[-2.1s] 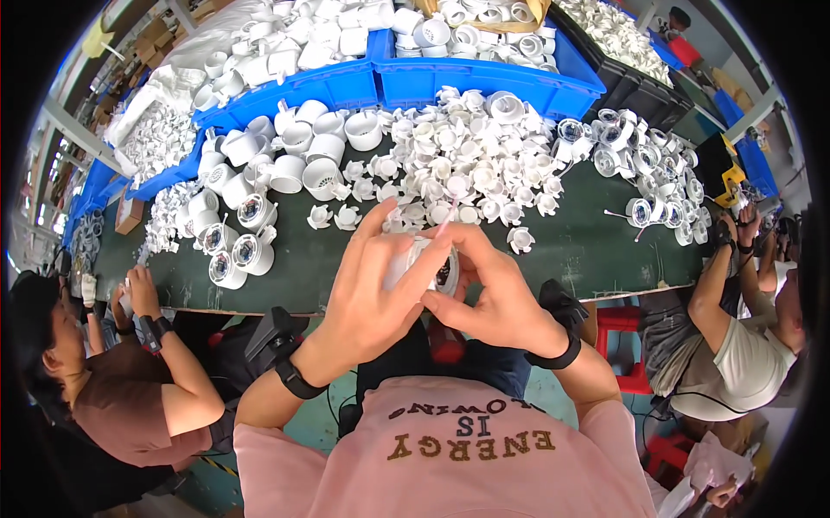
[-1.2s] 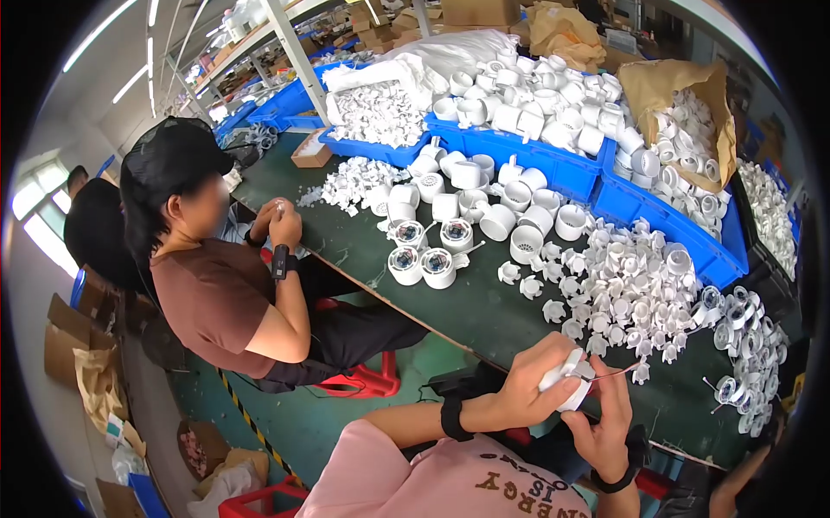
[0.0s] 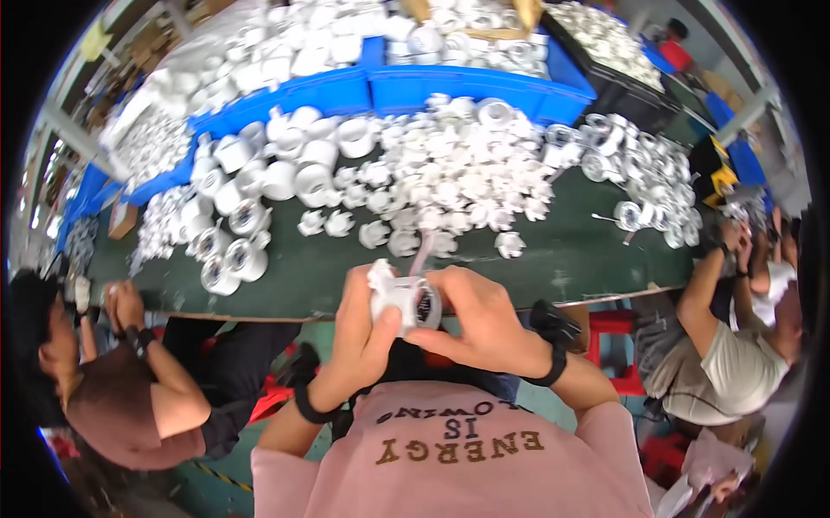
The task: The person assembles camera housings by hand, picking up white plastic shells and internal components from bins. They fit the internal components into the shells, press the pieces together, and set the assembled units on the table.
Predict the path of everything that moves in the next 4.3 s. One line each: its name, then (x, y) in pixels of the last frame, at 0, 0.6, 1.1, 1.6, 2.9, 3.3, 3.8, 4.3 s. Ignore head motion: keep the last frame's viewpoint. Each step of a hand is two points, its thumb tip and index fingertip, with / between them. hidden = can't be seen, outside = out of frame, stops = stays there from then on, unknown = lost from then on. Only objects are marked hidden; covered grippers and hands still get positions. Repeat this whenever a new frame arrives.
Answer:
assembled white housing with wire: (406, 302) (298, 270) (292, 257) stops
round wired module: hidden (564, 154) (542, 194) (563, 218) (545, 208) (519, 210) (417, 267) (408, 257)
white bladed insert: hidden hidden (530, 213) (530, 213) hidden (491, 214) (417, 270) (415, 250)
white plastic ring: hidden hidden hidden hidden hidden hidden (501, 116) (474, 252)
left hand: (391, 305)/(393, 275) (299, 263)/(289, 256) (298, 262)/(277, 253) (387, 304)/(376, 280) (460, 311)/(457, 288) (495, 279)/(474, 211) (395, 244)/(423, 232) (397, 224)/(416, 233)
right hand: (410, 337)/(425, 279) (561, 160)/(564, 143) (545, 205)/(552, 178) (564, 226)/(571, 198) (544, 222)/(549, 190) (511, 231)/(517, 184) (519, 126)/(512, 122) (472, 274)/(495, 245)

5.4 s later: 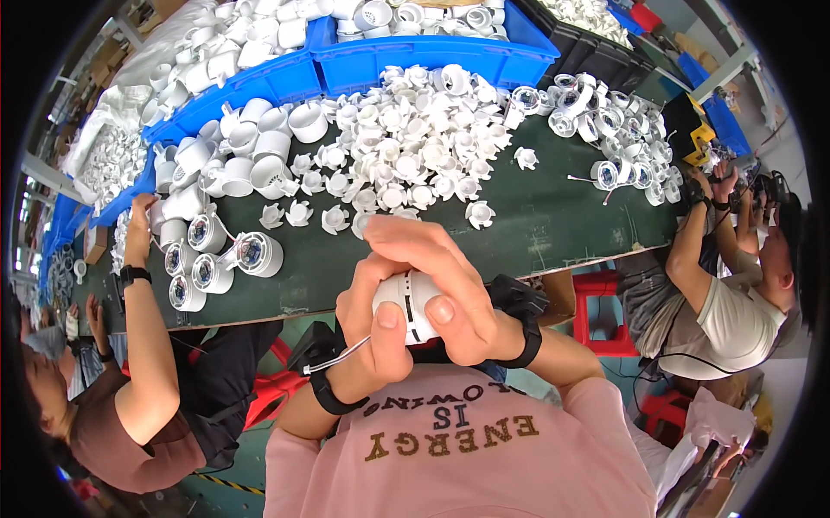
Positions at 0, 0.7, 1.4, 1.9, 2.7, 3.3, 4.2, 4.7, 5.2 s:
round wired module: (393, 308) (440, 232) (419, 256) (418, 285) (412, 277) (392, 266) (255, 263) (189, 262) (189, 262)
white plastic ring: (423, 307) (411, 238) (374, 264) hidden hidden hidden hidden hidden hidden
white cylindrical shell: hidden hidden (347, 267) (386, 284) (389, 270) (379, 259) (192, 258) (197, 264) (197, 264)
round wired module: hidden hidden hidden hidden hidden hidden (540, 107) (537, 152) (540, 150)
left hand: (396, 302)/(406, 258) (238, 171)/(234, 142) (330, 267)/(325, 246) (363, 286)/(375, 244) (382, 276)/(385, 238) (394, 257)/(382, 236) (217, 245)/(208, 246) (344, 280)/(341, 271) (347, 284)/(346, 272)
right hand: (437, 309)/(384, 241) (412, 250)/(419, 202) (405, 306)/(408, 226) (413, 333)/(414, 239) (400, 316)/(418, 241) (406, 296)/(408, 241) (532, 123)/(535, 102) (536, 151)/(535, 132) (537, 146)/(538, 129)

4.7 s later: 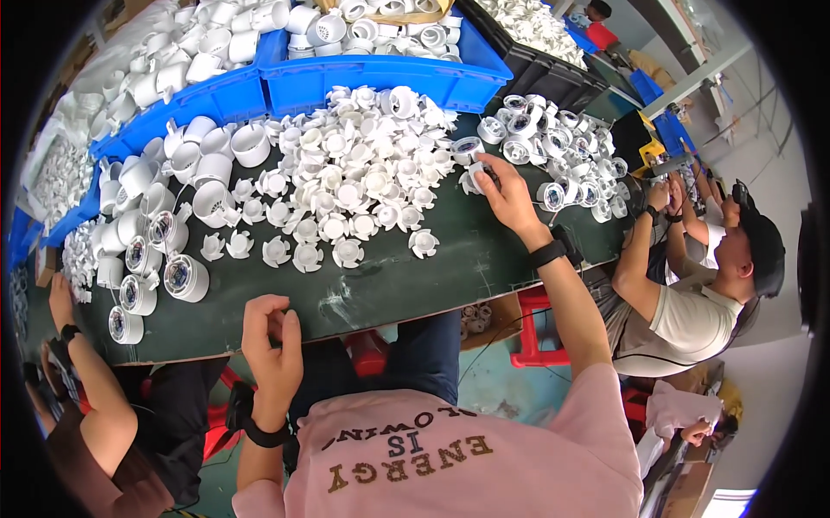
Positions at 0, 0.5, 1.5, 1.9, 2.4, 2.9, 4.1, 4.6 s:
round wired module: (482, 174) (486, 171) (321, 275) (206, 318) (268, 317) (286, 305) (288, 302) (293, 292)
white bladed insert: (469, 183) (471, 178) (287, 276) (211, 326) (265, 318) (273, 314) hidden hidden
white plastic ring: hidden hidden hidden hidden (370, 34) (342, 97) (315, 298) (304, 290)
left hand: (287, 313)/(283, 303) (290, 316)/(288, 305) (356, 298)/(297, 232) (180, 304)/(217, 280) (238, 298)/(284, 282) (252, 266)/(310, 274) (280, 290)/(290, 260) (272, 262)/(282, 249)
right hand: (481, 173)/(481, 153) (483, 167)/(485, 150) (309, 309)/(288, 221) (271, 188)/(265, 173) (352, 51)/(375, 53) (367, 62)/(338, 79) (310, 264)/(321, 258) (295, 252)/(293, 252)

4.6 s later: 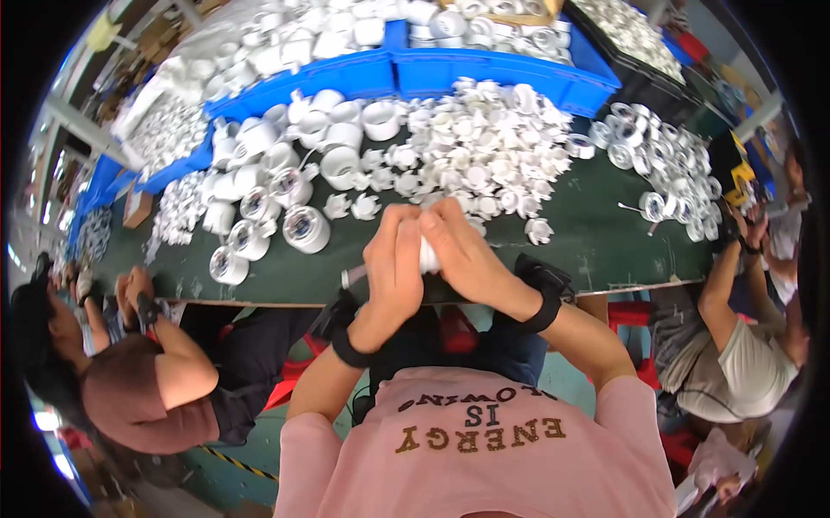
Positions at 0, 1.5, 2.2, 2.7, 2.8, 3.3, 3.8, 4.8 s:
white bladed insert: (538, 231) (538, 231) (538, 231) (538, 231) (538, 231) (555, 225) (558, 225) (393, 306)
round wired module: (424, 254) (441, 296) (448, 288) (278, 291) (269, 291) (265, 267) stops
white cylindrical shell: hidden (408, 294) (428, 283) (273, 290) (266, 290) (272, 270) stops
round wired module: (652, 206) (652, 206) (652, 206) (653, 208) (650, 206) (565, 219) (568, 218) (374, 294)
left hand: (410, 223)/(416, 215) (400, 284)/(403, 253) (420, 292)/(414, 251) (270, 278)/(270, 273) (264, 279)/(267, 274) (249, 283)/(232, 276) (351, 294)/(337, 263) (376, 290)/(371, 280)
right hand: (432, 217)/(426, 220) (441, 330)/(437, 257) (444, 308)/(449, 262) (657, 226)/(655, 187) (650, 221)/(651, 185) (570, 228)/(566, 198) (573, 227)/(574, 198) (371, 163)/(364, 152)

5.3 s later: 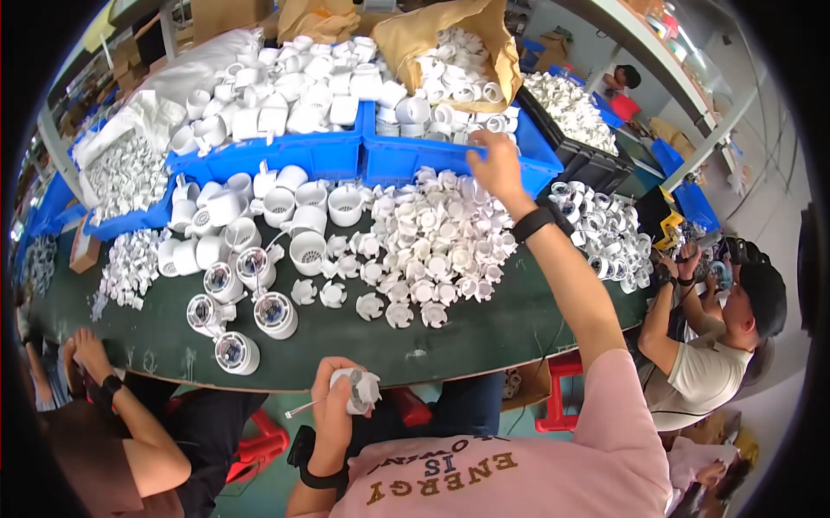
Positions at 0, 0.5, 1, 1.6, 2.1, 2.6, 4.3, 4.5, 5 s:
white bladed insert: (367, 390) (388, 369) (400, 363) (391, 363) (425, 358) (412, 360) hidden hidden hidden
round wired module: (350, 390) (363, 354) (373, 345) (372, 345) (409, 351) (395, 368) (440, 385) (443, 392) (378, 323)
bunch of white plastic rings: hidden hidden (446, 131) (483, 110) (408, 180) (399, 204) stops
white plastic ring: hidden hidden hidden hidden hidden (416, 161) (447, 375) (449, 382) (384, 316)
left hand: (338, 374)/(353, 370) (375, 363)/(369, 346) (388, 357)/(378, 343) (381, 353)/(374, 341) (412, 339)/(418, 331) (390, 344)/(405, 344) (419, 373)/(421, 345) (423, 385)/(415, 342) (371, 312)/(360, 301)
right hand: (471, 152)/(473, 136) (442, 149)/(469, 123) (434, 141)/(448, 122) (481, 116)/(475, 97) (410, 188)/(412, 167) (421, 168)/(402, 149) (439, 413)/(436, 338) (440, 425)/(445, 330) (400, 360)/(408, 299)

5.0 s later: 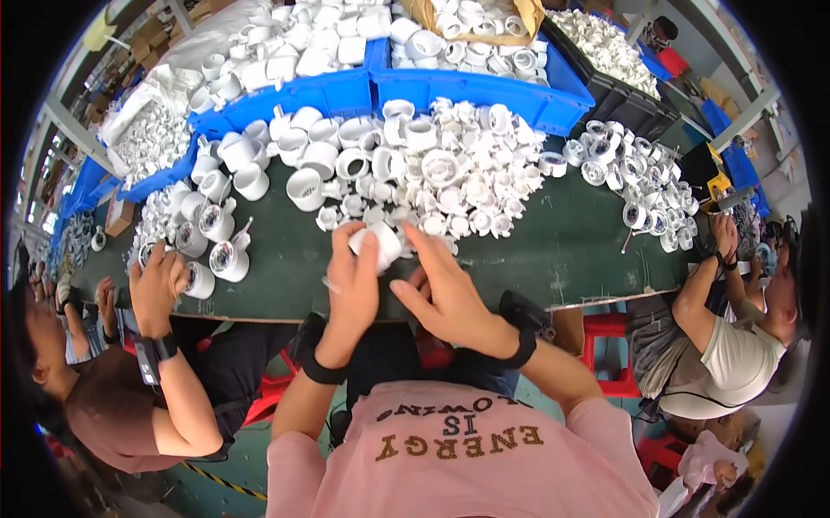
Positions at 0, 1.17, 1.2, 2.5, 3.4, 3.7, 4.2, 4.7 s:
round wired module: (370, 246) (413, 308) (414, 312) (266, 262) stops
white cylindrical shell: (306, 189) (391, 300) (394, 305) (271, 262) stops
round wired module: hidden hidden hidden (596, 201) (561, 213) (566, 211) (562, 209) (387, 269)
white bladed insert: hidden hidden hidden hidden (551, 218) (553, 219) (554, 215) (408, 277)
left hand: (371, 238)/(365, 229) (375, 265)/(391, 251) (377, 261)/(399, 260) (258, 256)/(239, 243) (454, 308)/(459, 280) (453, 308)/(459, 279) (485, 309)/(491, 270) (407, 267)/(399, 248)
right hand: (399, 290)/(410, 226) (415, 331)/(404, 276) (415, 337)/(403, 285) (592, 208)/(601, 181) (563, 221)/(570, 197) (567, 220)/(574, 197) (563, 217)/(570, 193) (455, 186)/(463, 147)

